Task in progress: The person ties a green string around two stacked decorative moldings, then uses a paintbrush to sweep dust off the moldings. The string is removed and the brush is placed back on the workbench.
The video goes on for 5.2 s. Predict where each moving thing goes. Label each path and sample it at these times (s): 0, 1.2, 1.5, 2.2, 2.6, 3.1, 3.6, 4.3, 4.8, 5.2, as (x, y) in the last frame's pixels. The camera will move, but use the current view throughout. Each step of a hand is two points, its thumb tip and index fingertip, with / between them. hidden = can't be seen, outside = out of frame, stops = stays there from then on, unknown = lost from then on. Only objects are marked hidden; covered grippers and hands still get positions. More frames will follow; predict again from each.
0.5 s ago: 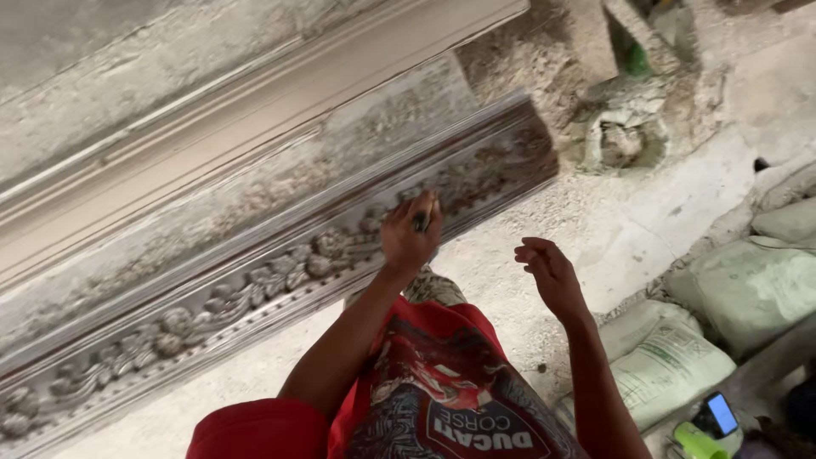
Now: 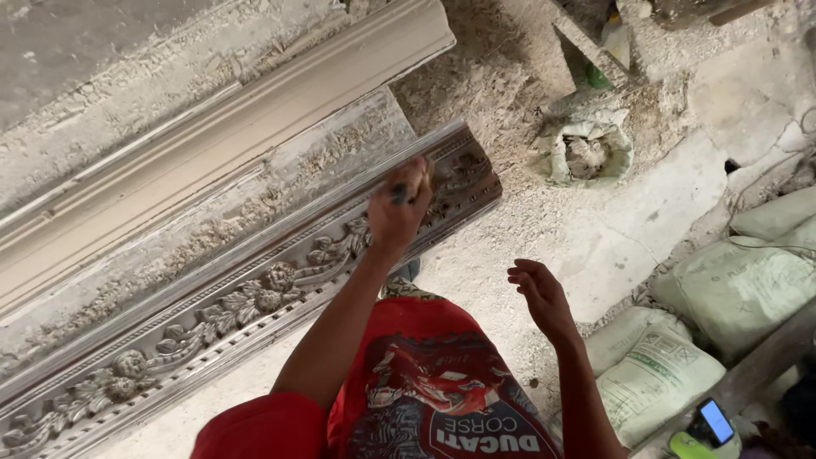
dark-handled paintbrush: (409, 187) (475, 203) (397, 252) (199, 351) (126, 392) (124, 386) (129, 382) (100, 399) outside outside
left hand: (426, 182)/(422, 163) (477, 210)/(476, 181) (395, 252)/(392, 225) (204, 345)/(180, 337) (134, 389)/(106, 383) (132, 388)/(101, 383) (144, 384)/(105, 377) (113, 405)/(91, 390) outside outside
right hand: (521, 274)/(516, 262) (512, 267)/(506, 254) (471, 264)/(463, 252) (366, 301)/(361, 288) (274, 395)/(273, 377) (250, 395)/(251, 376) (230, 378)/(231, 365) (181, 350)/(190, 336) (13, 420)/(29, 411) outside

